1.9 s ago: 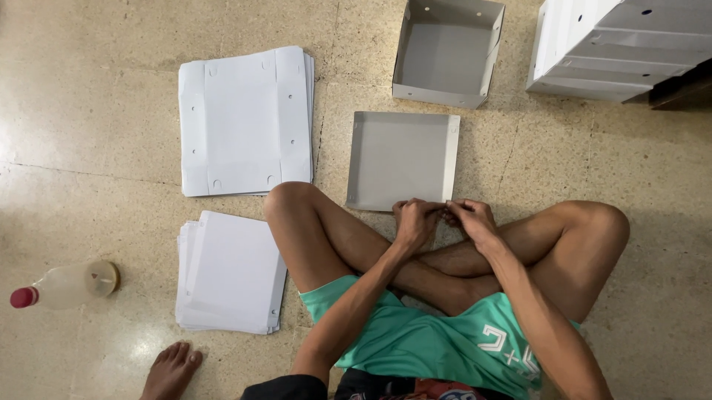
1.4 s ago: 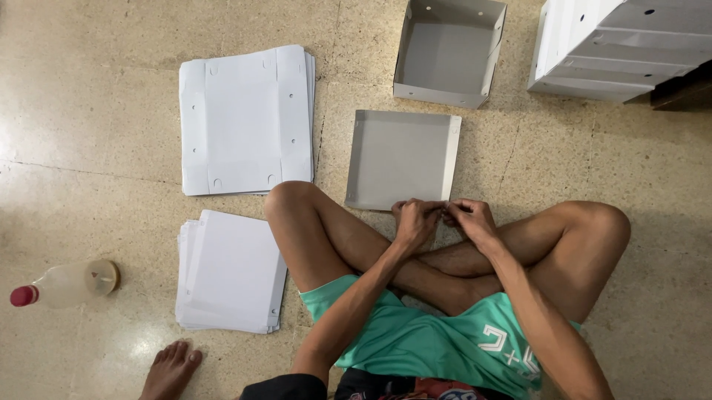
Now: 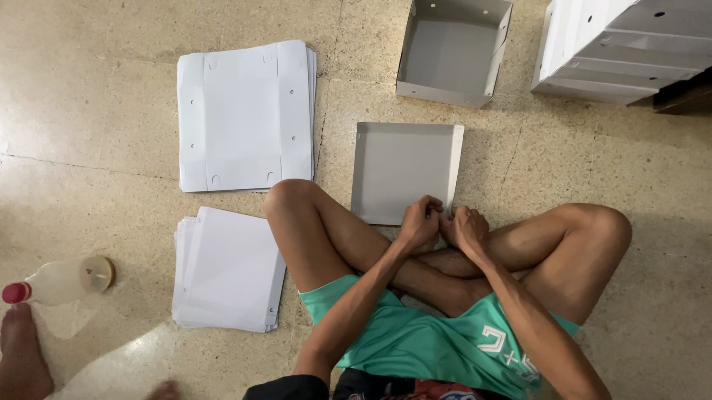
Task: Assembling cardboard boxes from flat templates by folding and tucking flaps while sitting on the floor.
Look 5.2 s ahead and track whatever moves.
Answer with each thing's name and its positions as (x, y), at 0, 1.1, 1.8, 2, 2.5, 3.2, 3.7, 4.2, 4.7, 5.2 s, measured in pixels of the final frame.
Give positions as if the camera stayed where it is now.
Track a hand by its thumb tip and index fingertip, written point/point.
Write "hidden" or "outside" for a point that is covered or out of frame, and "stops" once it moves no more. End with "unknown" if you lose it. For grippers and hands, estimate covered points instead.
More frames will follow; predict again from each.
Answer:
left hand: (433, 211)/(440, 206) (442, 174)/(441, 167) (461, 136)/(461, 131) (458, 146)/(458, 140) (458, 150)/(456, 149) (454, 156)/(454, 155) (454, 159)/(455, 156) (454, 162)/(456, 158) stops
right hand: (441, 216)/(454, 224) (446, 212)/(456, 227) (455, 218)/(466, 234) (453, 217)/(461, 233) (467, 162)/(464, 166) (465, 155)/(461, 160) (465, 154)/(462, 159) (464, 155)/(462, 161) (464, 157)/(461, 164) (465, 157)/(464, 170)

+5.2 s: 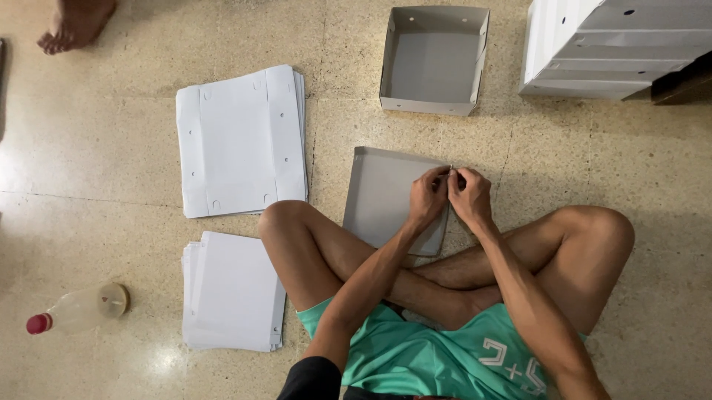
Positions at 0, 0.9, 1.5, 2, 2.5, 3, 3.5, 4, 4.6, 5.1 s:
shallow grey cardboard box lid: (397, 201) (399, 196) (401, 208) (403, 208) (402, 206) (404, 206) (405, 206) (409, 209) (409, 215) (409, 219)
left hand: (448, 177)/(450, 168) (433, 180)/(434, 167) (341, 182)/(331, 171) (348, 181)/(346, 176) (345, 177)/(343, 179) (348, 174)/(342, 177) (353, 181)/(356, 179) (359, 181)/(360, 181) (363, 183)/(363, 181) (364, 186)/(364, 185)
right hand: (453, 170)/(454, 183) (457, 189)/(466, 200) (445, 189)/(459, 183) (415, 158)/(421, 142) (357, 200)/(350, 178) (358, 200)/(351, 177) (365, 197)/(362, 169) (440, 162)/(439, 152) (435, 170)/(435, 170) (434, 168)/(430, 163)

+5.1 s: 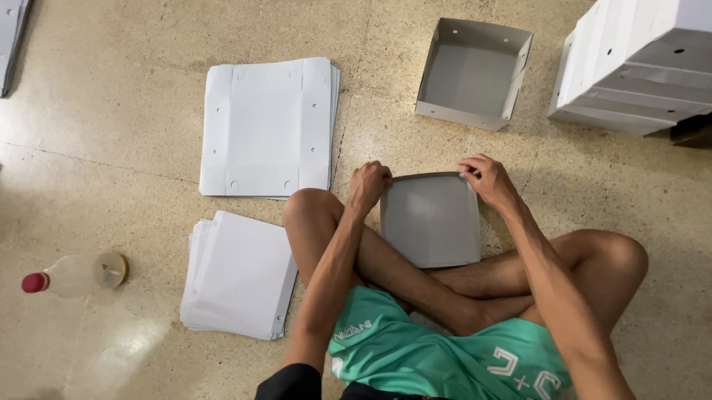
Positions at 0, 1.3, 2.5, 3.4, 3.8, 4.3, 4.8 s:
shallow grey cardboard box lid: (431, 219) (443, 190) (444, 185) (431, 179) stops
left hand: (388, 181)/(389, 180) (486, 227)/(486, 220) (467, 244)/(469, 242) (465, 227)/(469, 224) (460, 227)/(465, 224) stops
right hand: (463, 171)/(460, 166) (477, 240)/(480, 241) (477, 224)/(474, 239) (470, 227)/(468, 230) (469, 225)/(467, 228) (467, 225)/(465, 228) (464, 226)/(462, 232)

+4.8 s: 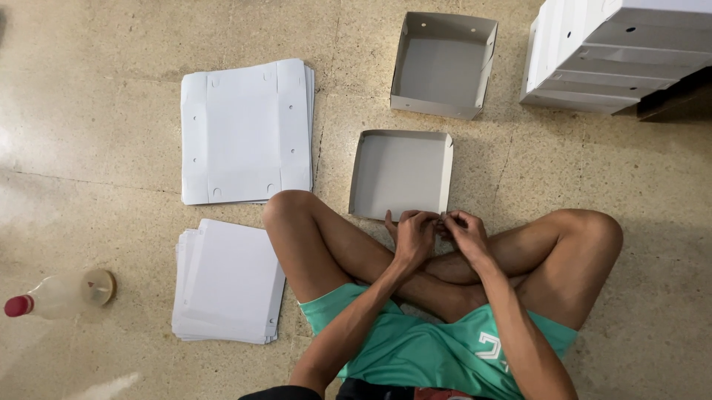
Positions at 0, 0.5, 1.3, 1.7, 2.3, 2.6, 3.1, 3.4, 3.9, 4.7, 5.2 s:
shallow grey cardboard box lid: (400, 177) (397, 178) (395, 176) (394, 177) (394, 177) (393, 178) (392, 178) (392, 178) (388, 186) (387, 189) (389, 192)
left hand: (431, 220)/(437, 219) (432, 220)/(436, 216) (429, 220)/(433, 215) (427, 219)/(430, 214) (426, 220)/(430, 217) (426, 220)/(432, 218) (427, 222)/(433, 218) (427, 223)/(434, 217) (428, 226)/(432, 220) (419, 226)/(425, 221) (422, 225)/(422, 216)
right hand: (437, 217)/(436, 224) (438, 216)/(437, 218) (437, 215)/(436, 218) (436, 214)/(435, 217) (435, 214)/(435, 215) (437, 215)/(435, 216) (434, 215)/(435, 218) (433, 216)/(434, 220) (434, 221)/(432, 223) (429, 230)/(429, 233) (428, 234)/(440, 234)

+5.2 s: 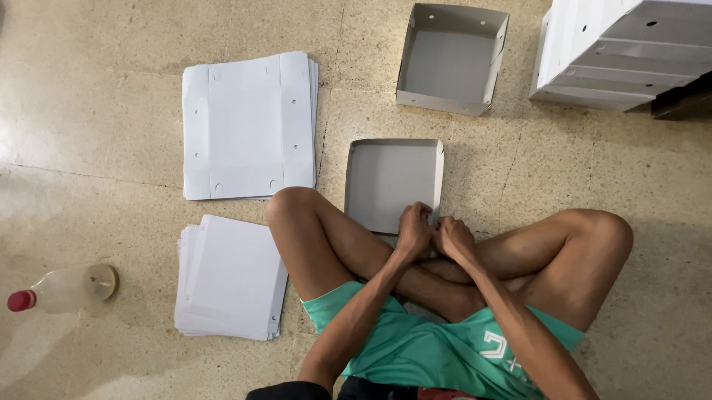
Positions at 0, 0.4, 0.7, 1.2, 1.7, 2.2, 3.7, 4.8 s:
shallow grey cardboard box lid: (394, 187) (395, 186) (431, 181) (430, 181) (432, 181) (432, 180) (431, 182) (425, 190)
left hand: (427, 221)/(427, 212) (421, 211)/(423, 200) (371, 193)/(370, 188) (379, 213)/(372, 220) (386, 212)/(373, 214) (386, 211)/(373, 214) (477, 144)/(474, 148) (470, 161)/(471, 157)
right hand: (434, 230)/(445, 230) (433, 228)/(440, 239) (461, 222)/(473, 229) (464, 220)/(477, 236) (464, 222)/(475, 236) (466, 220)/(477, 229) (480, 181)/(482, 183) (477, 156)/(475, 159)

